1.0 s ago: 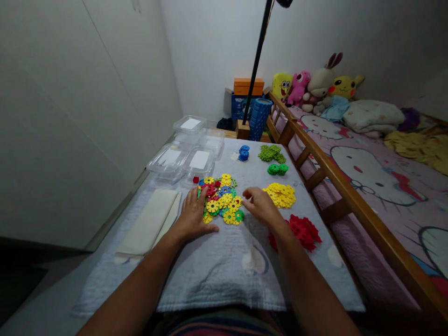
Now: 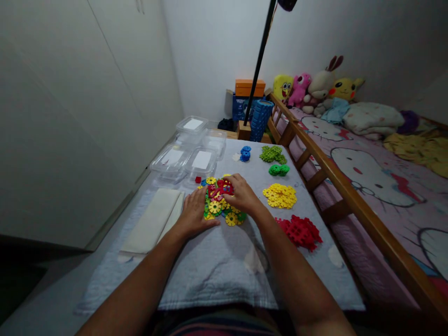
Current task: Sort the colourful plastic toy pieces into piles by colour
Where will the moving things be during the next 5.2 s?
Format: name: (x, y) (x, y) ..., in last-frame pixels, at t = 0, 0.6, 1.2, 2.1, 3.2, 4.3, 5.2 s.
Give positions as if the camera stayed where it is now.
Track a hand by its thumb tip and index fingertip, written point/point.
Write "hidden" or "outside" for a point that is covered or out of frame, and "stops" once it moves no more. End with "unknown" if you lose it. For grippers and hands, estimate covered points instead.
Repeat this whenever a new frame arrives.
red plastic toy piece: (225, 189) (285, 231) hidden hidden hidden hidden hidden
red plastic toy piece: (239, 202) (239, 202) (239, 202) (239, 202) (238, 207) (306, 225) (301, 222)
left hand: (218, 222)/(208, 187) (217, 219)/(210, 188) (217, 219)/(210, 188) (216, 213)/(210, 187) (226, 227)/(219, 191) (224, 222)/(219, 190) (224, 227)/(219, 191)
right hand: (224, 195)/(221, 181) (285, 236)/(278, 221) (270, 229)/(262, 212) (241, 209)/(234, 202) (245, 211)/(242, 211) (308, 222)/(306, 224) (238, 221)/(237, 219)

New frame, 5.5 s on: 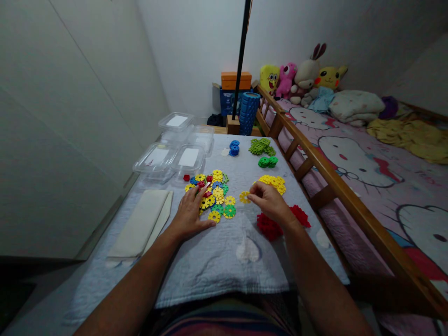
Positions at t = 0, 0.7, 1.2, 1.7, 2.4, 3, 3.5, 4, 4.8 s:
yellow flower-shaped plastic piece: (245, 197) (272, 183) (273, 185) hidden hidden hidden hidden hidden hidden
yellow flower-shaped plastic piece: (214, 217) (214, 217) (214, 217) (215, 207) (278, 184) (277, 184) hidden hidden hidden
left hand: (215, 222)/(208, 187) (213, 213)/(207, 187) (206, 206)/(203, 189) (210, 213)/(205, 189) (212, 218)/(206, 188) (216, 215)/(207, 187) (216, 216)/(207, 187) (215, 216)/(205, 187) (218, 210)/(206, 186)
right hand: (249, 196)/(250, 196) (273, 183)/(272, 183) (212, 217)/(214, 206) (217, 208)/(215, 209) (277, 180)/(276, 183) (227, 200)/(226, 194) (222, 201)/(221, 193) (219, 201)/(217, 196) (221, 199)/(218, 190)

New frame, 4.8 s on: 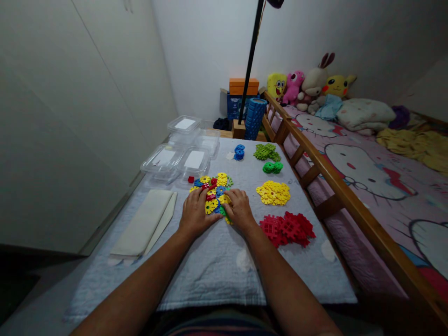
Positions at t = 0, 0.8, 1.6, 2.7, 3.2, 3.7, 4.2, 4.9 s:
yellow flower-shaped plastic piece: (225, 199) (283, 188) (282, 188) hidden hidden hidden hidden hidden
yellow flower-shaped plastic piece: hidden (225, 200) (224, 200) (268, 187) hidden hidden hidden hidden
yellow flower-shaped plastic piece: hidden hidden hidden (224, 200) (224, 200) (225, 200) (259, 188) (268, 186)
left hand: (220, 214)/(210, 189) (218, 211)/(210, 190) (213, 207)/(209, 189) (209, 211)/(201, 190) (209, 207)/(205, 189) stops
right hand: (224, 203)/(222, 194) (280, 189)/(278, 185) (223, 204)/(223, 198) (271, 191)/(267, 186) (250, 199)/(247, 193) (225, 203)/(226, 202) (261, 185)/(259, 188) (271, 184)/(270, 186)

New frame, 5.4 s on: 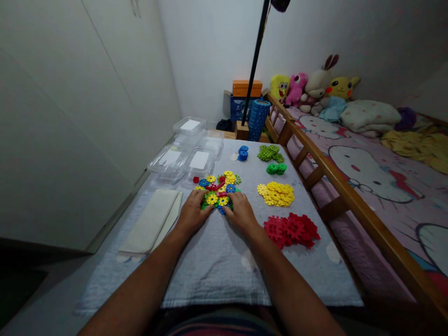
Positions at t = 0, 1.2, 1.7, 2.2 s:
yellow flower-shaped plastic piece: (223, 201) (248, 189) (283, 193) (278, 195)
left hand: (212, 205)/(211, 193) (222, 220)/(213, 191) (235, 223)/(223, 193) (231, 215)/(224, 192)
right hand: (224, 206)/(224, 197) (253, 191)/(251, 193) (283, 194)/(283, 197) (279, 197)/(278, 194)

